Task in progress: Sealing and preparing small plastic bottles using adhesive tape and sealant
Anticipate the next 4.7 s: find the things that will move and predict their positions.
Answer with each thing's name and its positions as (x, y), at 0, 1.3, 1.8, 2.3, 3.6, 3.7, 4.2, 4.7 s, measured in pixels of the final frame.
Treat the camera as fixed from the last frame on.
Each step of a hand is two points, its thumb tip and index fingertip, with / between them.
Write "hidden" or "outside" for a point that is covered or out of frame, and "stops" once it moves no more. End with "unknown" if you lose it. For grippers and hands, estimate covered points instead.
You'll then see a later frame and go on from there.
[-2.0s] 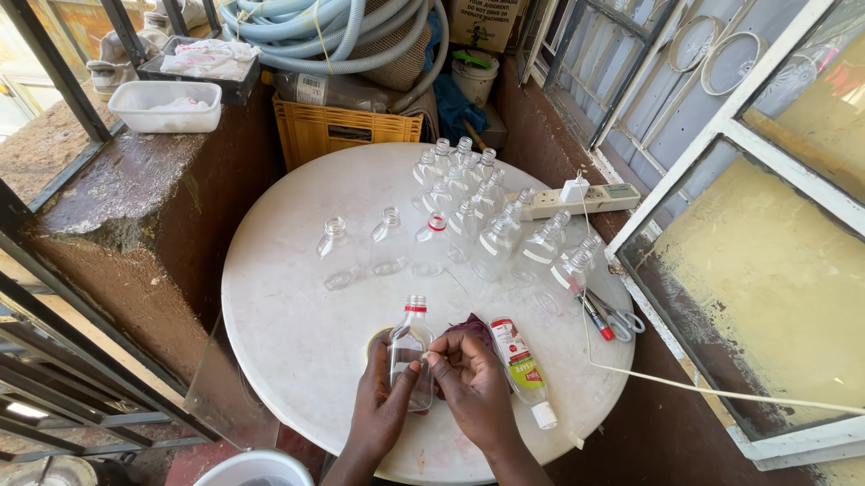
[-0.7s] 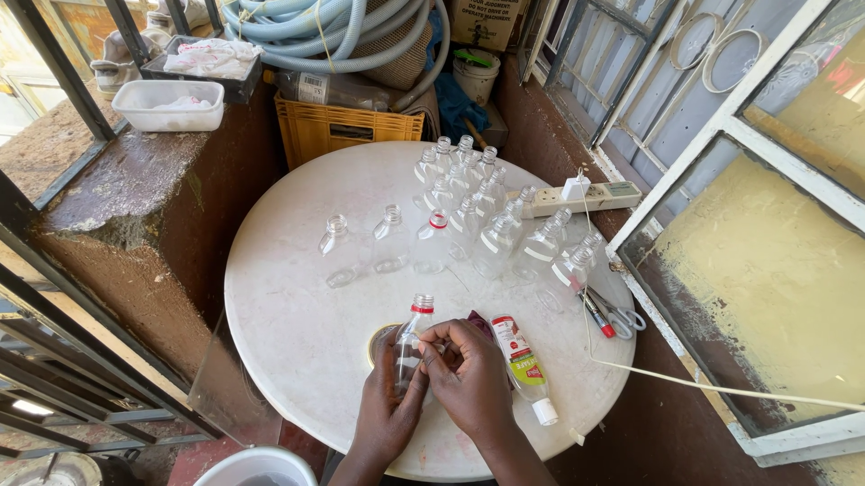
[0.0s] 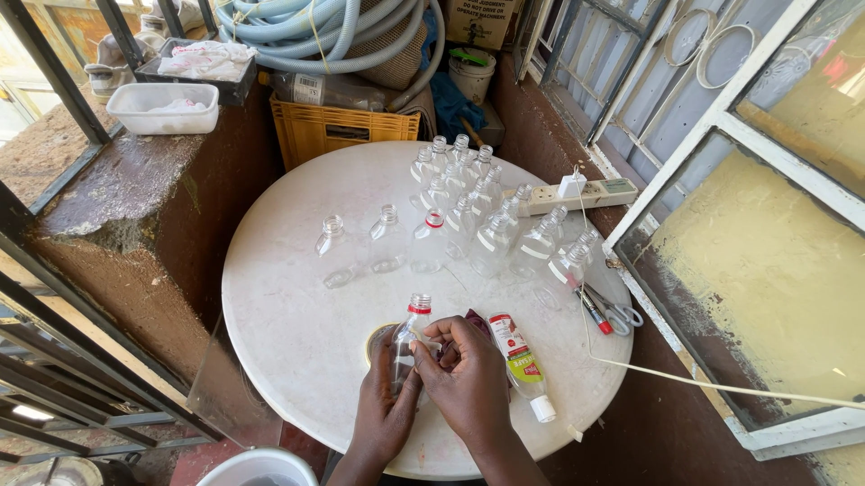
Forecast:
clear plastic bottle with red neck ring: (409, 351) (409, 350) (411, 350) (412, 360) (523, 268) stops
left hand: (417, 362)/(414, 328) (414, 363)/(406, 330) (405, 359)/(401, 330) (396, 355)/(410, 348) (420, 369)/(413, 348) (420, 367)/(411, 347) (363, 358)/(360, 331) (387, 375)/(389, 366)
right hand: (417, 346)/(427, 340) (414, 346)/(433, 345) (417, 347)/(420, 339) (415, 356)/(416, 340) (521, 272)/(536, 262) (521, 272)/(543, 257) (448, 317)/(441, 308) (439, 370)/(428, 349)

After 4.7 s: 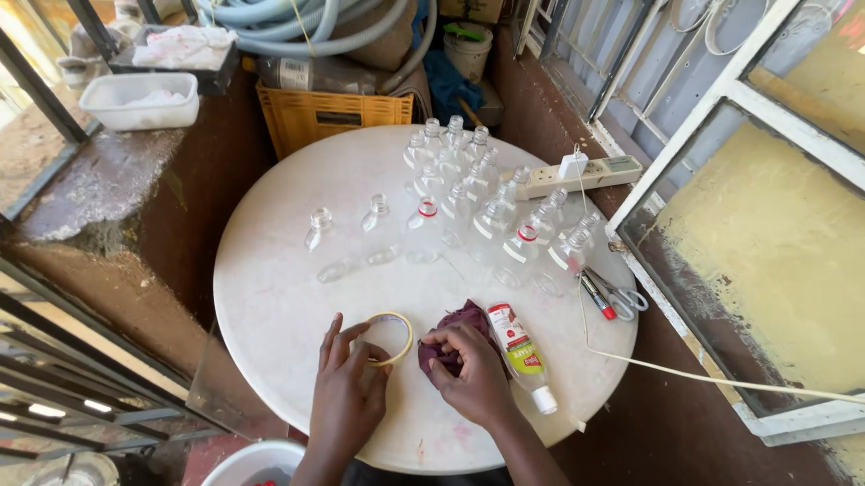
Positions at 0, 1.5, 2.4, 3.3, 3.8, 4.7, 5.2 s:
roll of masking tape: (385, 339) (417, 344) (415, 342) (411, 337) (409, 341) stops
left hand: (381, 369)/(383, 360) (420, 371)/(425, 369) (418, 369)/(422, 363) (414, 364)/(415, 358) (416, 370)/(425, 351) (412, 366)/(418, 356) (425, 360)/(428, 355)
right hand: (434, 361)/(422, 341) (439, 355)/(454, 345) (431, 362)/(453, 347) (425, 355)/(440, 332) (439, 343)/(439, 337) (427, 364)/(427, 370) (449, 345)/(445, 351)

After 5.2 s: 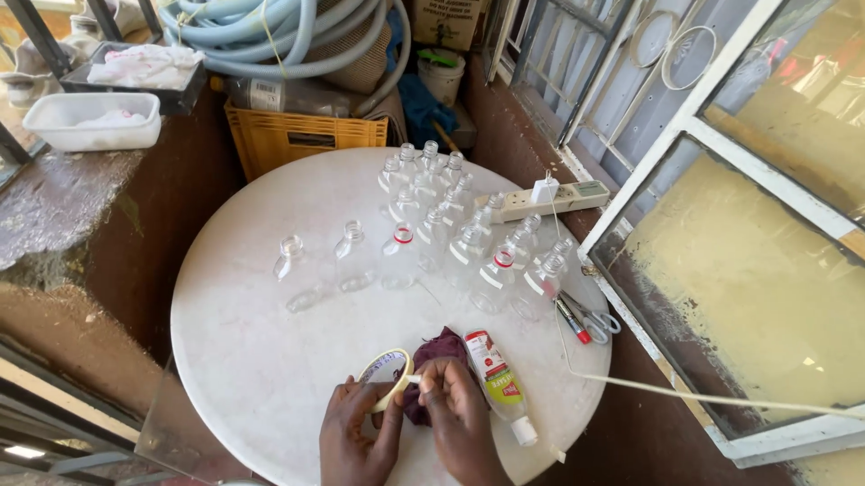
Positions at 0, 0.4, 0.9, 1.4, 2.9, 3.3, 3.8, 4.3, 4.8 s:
roll of masking tape: (384, 379) (370, 378) (374, 380) (367, 377) (369, 386) (370, 387) (371, 386) (375, 391) (371, 395)
left hand: (400, 396)/(403, 390) (387, 387)/(393, 378) (396, 390)/(396, 385) (388, 390)/(392, 380) (376, 393)/(385, 397) (373, 394)/(386, 386) (372, 394)/(383, 387) (396, 403)/(392, 400) (379, 395)/(375, 400)
right hand: (425, 379)/(421, 385) (415, 383)/(412, 389) (403, 386)/(429, 358) (398, 385)/(405, 384) (387, 395)/(385, 398) (385, 397)/(385, 405) (403, 383)/(401, 380) (403, 387)/(394, 387) (387, 388)/(379, 375)

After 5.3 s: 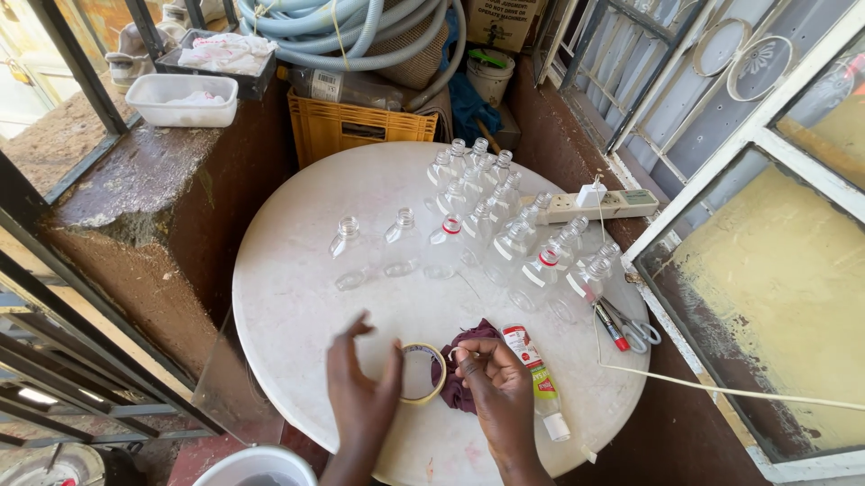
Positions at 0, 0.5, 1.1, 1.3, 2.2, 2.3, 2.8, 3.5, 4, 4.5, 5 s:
clear plastic bottle: (350, 252) (346, 261) (414, 365) (414, 367) (412, 372) (412, 372) (415, 372) (407, 376) (401, 374) (414, 373) (410, 372)
left hand: (394, 345)/(364, 315) (361, 278)/(347, 278) (429, 381)/(415, 370) (427, 382)/(413, 362) (424, 384)/(409, 349) (424, 386)/(410, 347) (415, 389)/(411, 348) (397, 375)/(402, 361) (387, 373)/(401, 358) (411, 377)/(408, 349) (407, 379)/(405, 348)
right hand: (460, 352)/(460, 347) (461, 360)/(455, 352) (428, 366)/(431, 361) (423, 365)/(426, 360) (418, 374)/(424, 374) (418, 374)/(424, 375) (417, 373)/(426, 375) (410, 380)/(414, 383) (413, 375)/(418, 372) (423, 373)/(427, 373) (421, 370)/(427, 374)

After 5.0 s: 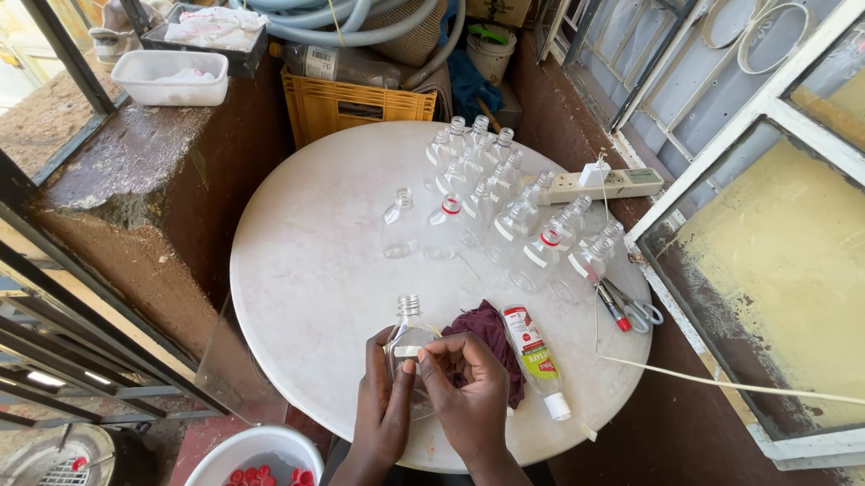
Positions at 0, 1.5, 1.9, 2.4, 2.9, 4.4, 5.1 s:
clear plastic bottle: (409, 354) (397, 358) (397, 358) (407, 363) (583, 289) (579, 284) (579, 284)
left hand: (407, 360)/(405, 330) (394, 352)/(404, 353) (389, 351)/(406, 349) (376, 354)/(415, 341) (397, 355)/(420, 346) stops
right hand: (422, 351)/(427, 355) (411, 358)/(416, 359) (412, 354)/(425, 332) (411, 363)/(419, 344) (579, 296)/(604, 287) (416, 242)/(431, 203) (447, 231)/(455, 205)

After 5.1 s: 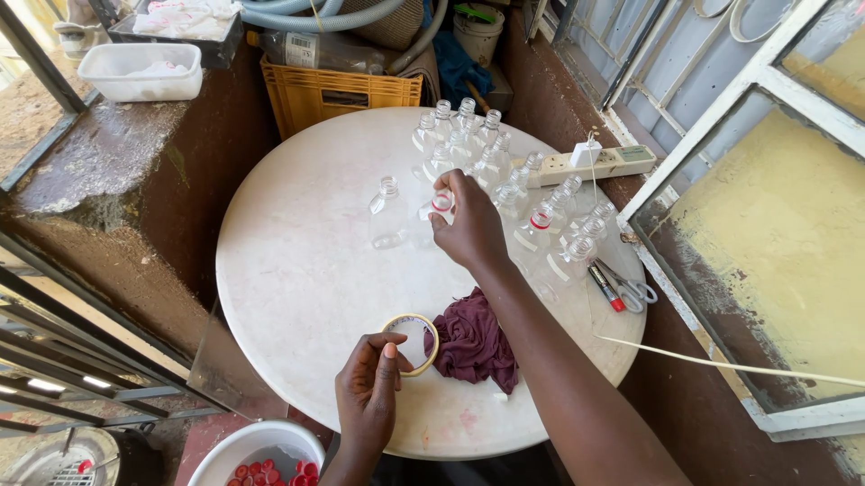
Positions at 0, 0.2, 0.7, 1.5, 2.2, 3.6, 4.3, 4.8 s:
roll of masking tape: (409, 344) (409, 344) (408, 345) (424, 351) (425, 353) (443, 352) (436, 344) (435, 349)
clear plastic bottle with red neck ring: (439, 223) (462, 229) (410, 279) stops
left hand: (389, 346)/(406, 343) (377, 369)/(384, 338) (384, 388)/(394, 349) (410, 374)/(418, 370) (432, 384)/(433, 382) (448, 380)/(451, 379) stops
right hand: (432, 219)/(439, 192) (454, 219)/(464, 197) (403, 277)/(406, 251) (454, 333)/(447, 324) (448, 374)/(459, 355) (457, 372)/(478, 367) (462, 359)/(470, 348) (469, 355)/(468, 359)

